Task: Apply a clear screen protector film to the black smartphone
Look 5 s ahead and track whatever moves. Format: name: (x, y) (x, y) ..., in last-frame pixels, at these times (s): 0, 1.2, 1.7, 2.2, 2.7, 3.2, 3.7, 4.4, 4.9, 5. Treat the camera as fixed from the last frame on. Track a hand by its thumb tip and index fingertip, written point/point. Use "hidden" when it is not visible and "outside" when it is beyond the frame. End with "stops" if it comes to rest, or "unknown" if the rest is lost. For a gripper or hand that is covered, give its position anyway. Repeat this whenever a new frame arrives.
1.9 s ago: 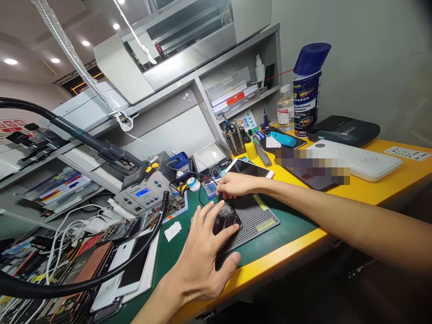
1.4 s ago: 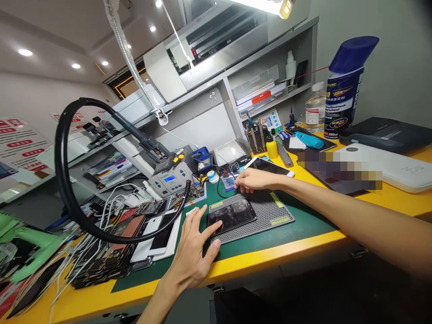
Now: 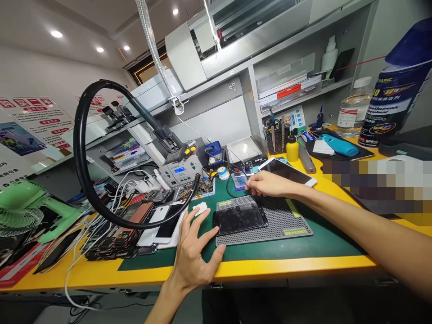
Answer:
white cleaning wipe: (200, 208) (200, 208) (200, 208) (209, 197) (223, 205) (224, 207) (223, 220) (208, 229) (206, 217) (208, 228)
thin blue-handled metal tool: (246, 179) (246, 176) (260, 163) (243, 177) (228, 179) (214, 182) (200, 185) (199, 194) stops
left hand: (218, 244)/(220, 231) (253, 241)/(261, 226) (197, 195)/(200, 197) (206, 196)/(207, 203) (219, 200)/(224, 208) (225, 207)/(222, 211) (200, 192)/(203, 194) (203, 193)/(204, 196) stops
right hand: (247, 186)/(248, 193) (249, 181)/(251, 188) (261, 152)/(265, 160) (239, 172)/(245, 176) (223, 204)/(228, 207) (225, 201)/(222, 203) (230, 222)/(222, 224) (212, 229)/(208, 233) (212, 224)/(208, 226) (212, 228)/(209, 231)

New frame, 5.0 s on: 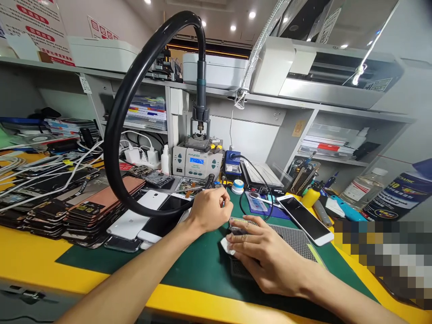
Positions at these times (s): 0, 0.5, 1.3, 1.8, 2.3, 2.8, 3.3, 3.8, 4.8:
white cleaning wipe: (227, 246) (229, 226) (230, 232) (230, 247) (228, 230) (229, 240) (232, 253) (237, 257) (288, 262)
right hand: (237, 249)/(226, 249) (241, 230)/(230, 230) (238, 234)/(228, 233) (237, 251)/(231, 253) (232, 231)/(234, 239) (233, 241)/(234, 249) (238, 258)/(239, 267) (244, 259)/(248, 272) (298, 268)/(294, 271)

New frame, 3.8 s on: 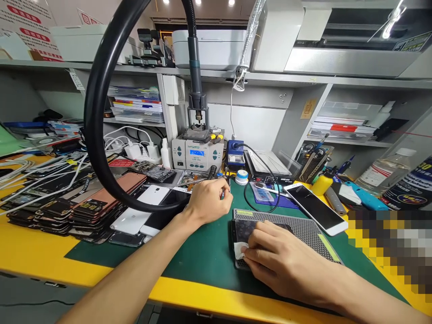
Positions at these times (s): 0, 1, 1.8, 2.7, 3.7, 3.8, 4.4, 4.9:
white cleaning wipe: (240, 250) (296, 255) (295, 236) (291, 228) (302, 247) (301, 248) (301, 246) (285, 253)
right hand: (248, 253)/(252, 266) (307, 261)/(302, 264) (296, 238)/(299, 240) (291, 227)/(291, 231) (304, 248)/(303, 249) (303, 254)/(302, 255) (300, 247)/(301, 249) (291, 258)/(290, 262)

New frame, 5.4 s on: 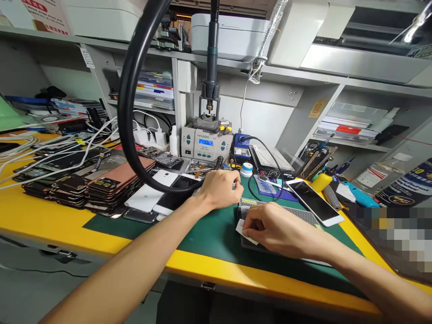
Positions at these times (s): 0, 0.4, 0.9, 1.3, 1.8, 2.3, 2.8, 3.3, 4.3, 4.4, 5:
white cleaning wipe: (244, 231) (245, 230) (243, 226) (240, 215) (239, 206) (240, 202) (260, 200) (235, 210) (271, 216) (272, 217) (278, 231)
right hand: (250, 231)/(250, 240) (243, 232)/(242, 232) (242, 226)/(241, 228) (240, 216)/(239, 217) (241, 204)/(241, 209) (244, 201)/(247, 206) (269, 192)/(273, 194) (244, 207)/(244, 211) (291, 215)/(288, 217) (292, 215)/(292, 218) (300, 233)/(303, 232)

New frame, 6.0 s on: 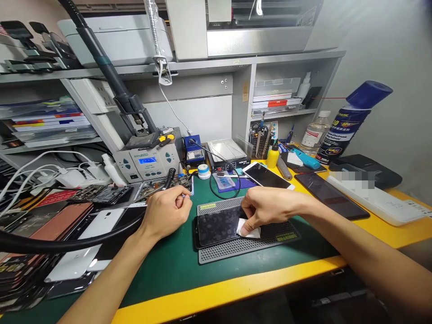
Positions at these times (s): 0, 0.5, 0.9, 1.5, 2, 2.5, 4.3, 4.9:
white cleaning wipe: (248, 229) (227, 235) (202, 242) (201, 183) stops
thin blue-handled metal tool: (184, 195) (186, 194) (182, 196) (206, 177) (230, 160) (224, 157) (239, 170) (236, 169)
left hand: (186, 197)/(189, 200) (184, 198)/(188, 200) (182, 197)/(186, 199) (175, 204)/(177, 207) (183, 194)/(181, 198) (200, 186)/(199, 191) (225, 200)/(216, 195) (214, 187)/(211, 194)
right hand: (244, 236)/(259, 223) (220, 242)/(240, 227) (188, 246)/(215, 230) (208, 178)/(213, 186) (229, 143)/(238, 165) (227, 156)/(229, 159) (242, 166)/(251, 182) (238, 171)/(250, 187)

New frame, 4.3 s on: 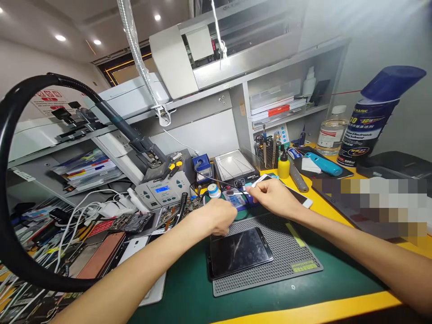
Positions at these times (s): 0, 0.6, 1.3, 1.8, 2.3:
left hand: (235, 224)/(224, 221) (220, 216)/(218, 221) (211, 222)/(212, 223) (216, 217)/(216, 222) (215, 215)/(219, 219)
right hand: (247, 188)/(258, 204) (242, 196)/(258, 211) (238, 202)/(256, 216) stops

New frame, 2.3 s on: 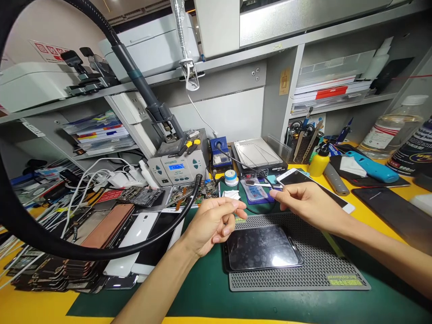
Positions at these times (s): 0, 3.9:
left hand: (242, 204)/(244, 209) outside

